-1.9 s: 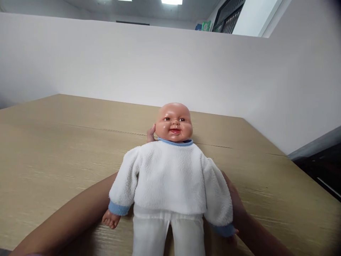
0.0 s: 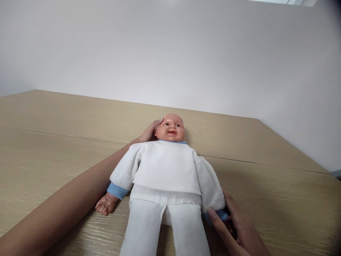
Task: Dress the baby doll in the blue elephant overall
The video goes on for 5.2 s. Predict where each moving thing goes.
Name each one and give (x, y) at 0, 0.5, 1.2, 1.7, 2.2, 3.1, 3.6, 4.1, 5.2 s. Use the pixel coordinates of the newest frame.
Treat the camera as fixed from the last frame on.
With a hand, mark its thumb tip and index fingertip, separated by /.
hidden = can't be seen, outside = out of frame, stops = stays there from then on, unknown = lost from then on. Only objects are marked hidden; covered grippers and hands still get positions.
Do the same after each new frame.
baby doll in white clothes: (167, 176) (166, 175) (166, 176) (167, 174) (166, 180) (165, 183) stops
left hand: (164, 118)/(174, 123) (165, 119)/(175, 124) (165, 119)/(176, 125) (166, 119)/(176, 126) (146, 125)/(154, 127) outside unknown

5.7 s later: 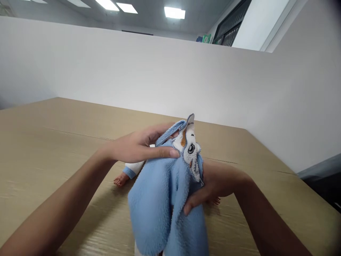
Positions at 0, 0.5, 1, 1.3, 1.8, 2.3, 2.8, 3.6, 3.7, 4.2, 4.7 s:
blue elephant overall: (169, 188) (172, 193) (176, 194) (181, 189) (186, 206) outside outside outside outside outside (150, 249)
left hand: (179, 156)/(189, 144) (167, 165)/(169, 169) (168, 173)/(159, 174) (133, 215)/(161, 194) (169, 199)/(160, 199) outside/(160, 249) (155, 241)/(155, 224) outside/(144, 236) outside/(139, 233) outside/(132, 244) (129, 254)/(132, 227)

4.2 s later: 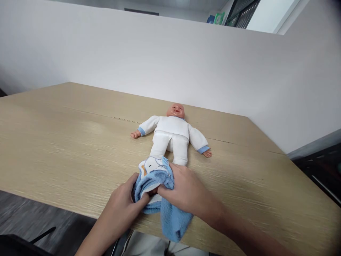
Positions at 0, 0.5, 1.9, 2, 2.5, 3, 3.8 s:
blue elephant overall: (161, 191) (161, 184) (180, 179) (180, 179) (186, 174) (188, 175) (181, 175)
left hand: (149, 189)/(147, 184) (148, 183)/(147, 174) (188, 157)/(181, 151) (190, 164)/(176, 159) (178, 173)/(186, 166) (181, 175)/(186, 171) (169, 179)/(176, 172)
right hand: (159, 184)/(158, 176) (165, 190)/(162, 173) (193, 159)/(188, 156) (193, 159)/(188, 157) (203, 153)/(191, 155) (201, 156)/(193, 157) (198, 161)/(187, 164)

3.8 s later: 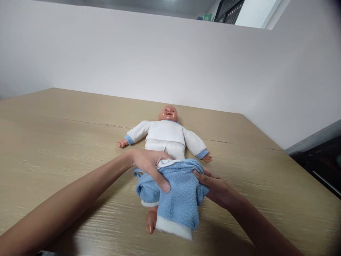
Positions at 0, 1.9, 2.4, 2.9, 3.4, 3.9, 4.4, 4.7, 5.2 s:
blue elephant overall: (176, 191) (176, 212) (177, 212) (182, 200) (175, 184) (168, 182) (167, 176) (168, 182) (166, 182)
left hand: (160, 198)/(169, 187) (167, 209)/(176, 183) (169, 210)/(181, 181) (175, 207)/(185, 177) (165, 195)/(177, 175) (150, 184)/(156, 167) (151, 167)/(148, 160) (147, 178)/(147, 172) (143, 178)/(149, 172)
right hand: (194, 171)/(182, 173) (176, 230)/(185, 212) (186, 233)/(188, 216) (185, 215)/(188, 196) (190, 193)/(186, 179) (193, 183)/(187, 168) (185, 152)/(185, 156) (183, 156)/(181, 159) (183, 159)/(181, 161)

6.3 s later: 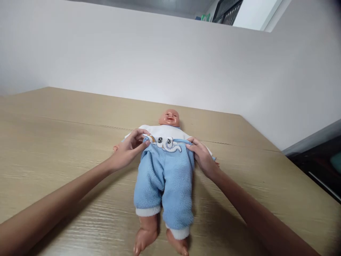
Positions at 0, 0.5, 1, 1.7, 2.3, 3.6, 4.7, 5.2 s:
left hand: (151, 142)/(150, 137) (151, 141)/(149, 140) (149, 144)/(150, 147) (145, 148)/(149, 143) (148, 148)/(150, 149) unknown
right hand: (185, 146)/(187, 147) (183, 150)/(183, 154) unknown

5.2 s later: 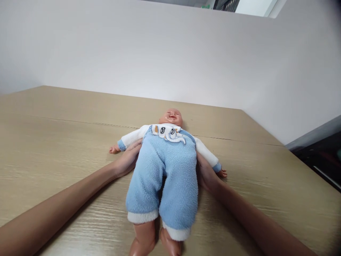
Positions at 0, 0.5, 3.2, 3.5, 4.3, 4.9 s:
left hand: (152, 145)/(152, 144) (147, 145)/(145, 144) (150, 144)/(144, 150) (142, 145)/(135, 146) (141, 132)/(141, 140) (142, 134)/(143, 136)
right hand: (190, 147)/(181, 151) (189, 149)/(184, 149) (191, 151)/(191, 158) unknown

